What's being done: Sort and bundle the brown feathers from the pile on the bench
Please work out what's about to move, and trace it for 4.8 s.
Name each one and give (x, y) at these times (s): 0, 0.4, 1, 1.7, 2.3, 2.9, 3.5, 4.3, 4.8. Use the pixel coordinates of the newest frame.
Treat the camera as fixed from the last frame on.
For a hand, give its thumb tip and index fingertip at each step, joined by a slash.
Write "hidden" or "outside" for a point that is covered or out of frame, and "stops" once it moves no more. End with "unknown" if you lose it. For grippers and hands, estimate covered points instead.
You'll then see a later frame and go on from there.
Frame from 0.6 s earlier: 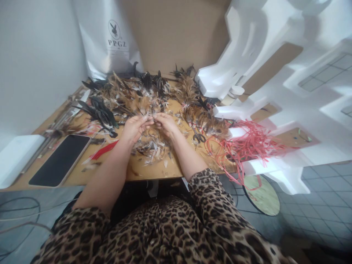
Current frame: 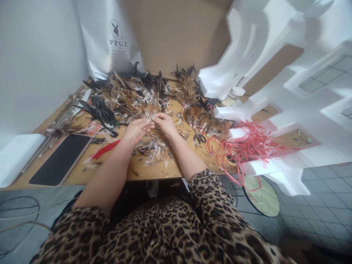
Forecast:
bunch of brown feathers: (147, 111) (147, 111) (139, 108) (135, 105) (136, 105) (145, 111) (145, 112) (146, 112) (143, 112)
left hand: (152, 121)/(152, 121) (153, 122)/(152, 124) (146, 117)/(146, 119) (141, 114)/(142, 116) (142, 114)/(143, 116) (148, 119)/(149, 119) (150, 121)/(150, 121) (151, 122)/(151, 122) (148, 121)/(148, 122)
right hand: (151, 118)/(154, 118) (152, 117)/(155, 119) (165, 113)/(166, 114) (166, 123)/(165, 124) (157, 122)/(156, 123) (156, 116)/(156, 117) (151, 121)/(152, 121) (151, 118)/(156, 120) (150, 121)/(154, 125)

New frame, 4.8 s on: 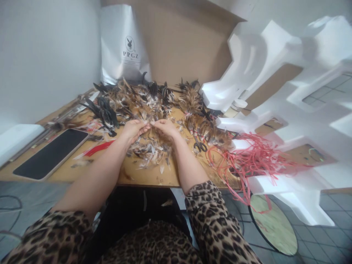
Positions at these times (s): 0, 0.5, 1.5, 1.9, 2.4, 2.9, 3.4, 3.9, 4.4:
bunch of brown feathers: (144, 114) (143, 113) (146, 110) (141, 109) (141, 109) (137, 107) (137, 108) (140, 111) (142, 112)
left hand: (148, 123)/(148, 124) (147, 121)/(147, 123) (150, 120)/(152, 124) (148, 120)/(149, 122) (148, 120)/(149, 122) (145, 117)/(145, 118) (145, 118)/(145, 118) (147, 120)/(148, 121) (148, 122)/(150, 122)
right hand: (150, 122)/(154, 127) (151, 131)/(153, 134) (168, 117)/(168, 119) (166, 128)/(166, 129) (168, 120)/(167, 122) (163, 120)/(163, 121) (164, 122)/(159, 121) (157, 131)/(159, 133) (158, 120)/(159, 121)

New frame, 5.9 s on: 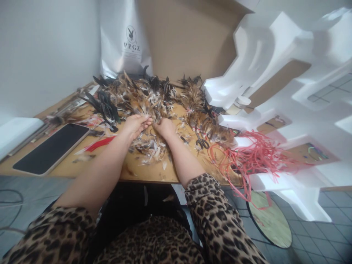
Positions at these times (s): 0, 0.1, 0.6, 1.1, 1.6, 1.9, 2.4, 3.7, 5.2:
right hand: (154, 124)/(158, 126) (157, 125)/(158, 126) (160, 115)/(160, 117) (154, 119)/(155, 121) (154, 120)/(156, 124) (152, 121)/(154, 123) (150, 119)/(151, 122) (155, 115)/(157, 116) (168, 117)/(169, 119)

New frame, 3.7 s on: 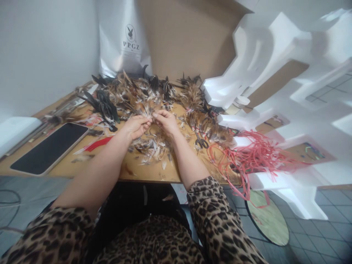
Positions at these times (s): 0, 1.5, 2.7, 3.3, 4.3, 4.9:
right hand: (154, 114)/(156, 115) (168, 116)/(168, 119) (171, 107)/(174, 110) (164, 109)/(166, 111) (154, 118)/(155, 115) (157, 113)/(161, 117)

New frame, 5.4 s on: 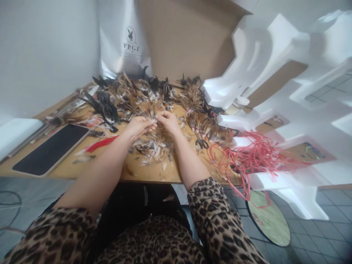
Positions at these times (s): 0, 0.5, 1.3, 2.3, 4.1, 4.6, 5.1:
bunch of brown feathers: (151, 109) (153, 110) (156, 109) (149, 105) (158, 117) (151, 109) (142, 100)
thin white tie strip: hidden hidden hidden hidden (88, 126) (138, 76) (159, 117)
left hand: (156, 122)/(155, 124) (159, 125)/(156, 127) (156, 124)/(156, 126) (152, 117)/(152, 119) (161, 130)/(160, 134) (156, 117)/(155, 120) (148, 112)/(150, 112)
right hand: (155, 116)/(158, 117) (154, 118)/(158, 123) (151, 118)/(154, 120) (152, 117)/(154, 114) (100, 137)/(97, 139) (132, 89)/(135, 93) (164, 120)/(166, 122)

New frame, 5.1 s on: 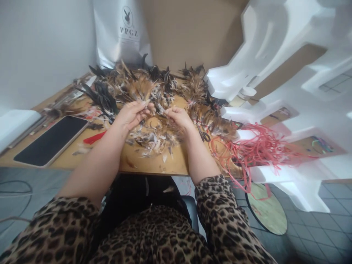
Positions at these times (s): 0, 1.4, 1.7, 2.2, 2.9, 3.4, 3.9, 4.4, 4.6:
bunch of brown feathers: (141, 90) (158, 107) (154, 105) (156, 108) (167, 104) (159, 104) (169, 124) (163, 106) (161, 105)
thin white tie strip: (159, 109) (155, 118) (155, 115) (157, 114) (160, 113) (153, 111) (163, 117) (155, 110) (154, 110)
left hand: (147, 103)/(149, 103) (158, 119)/(156, 121) (156, 115)/(154, 119) (156, 125)/(156, 129) (159, 113)/(158, 116) (153, 111)/(153, 115) (163, 120)/(161, 124) (155, 111)/(154, 113) (154, 111)/(154, 113)
right hand: (164, 112)/(167, 114) (163, 114)/(162, 117) (162, 114)/(161, 116) (155, 118)/(156, 121) (160, 111)/(164, 115) (155, 115)/(153, 117) (164, 114)/(165, 116) (157, 109)/(158, 111) (156, 110)/(157, 113)

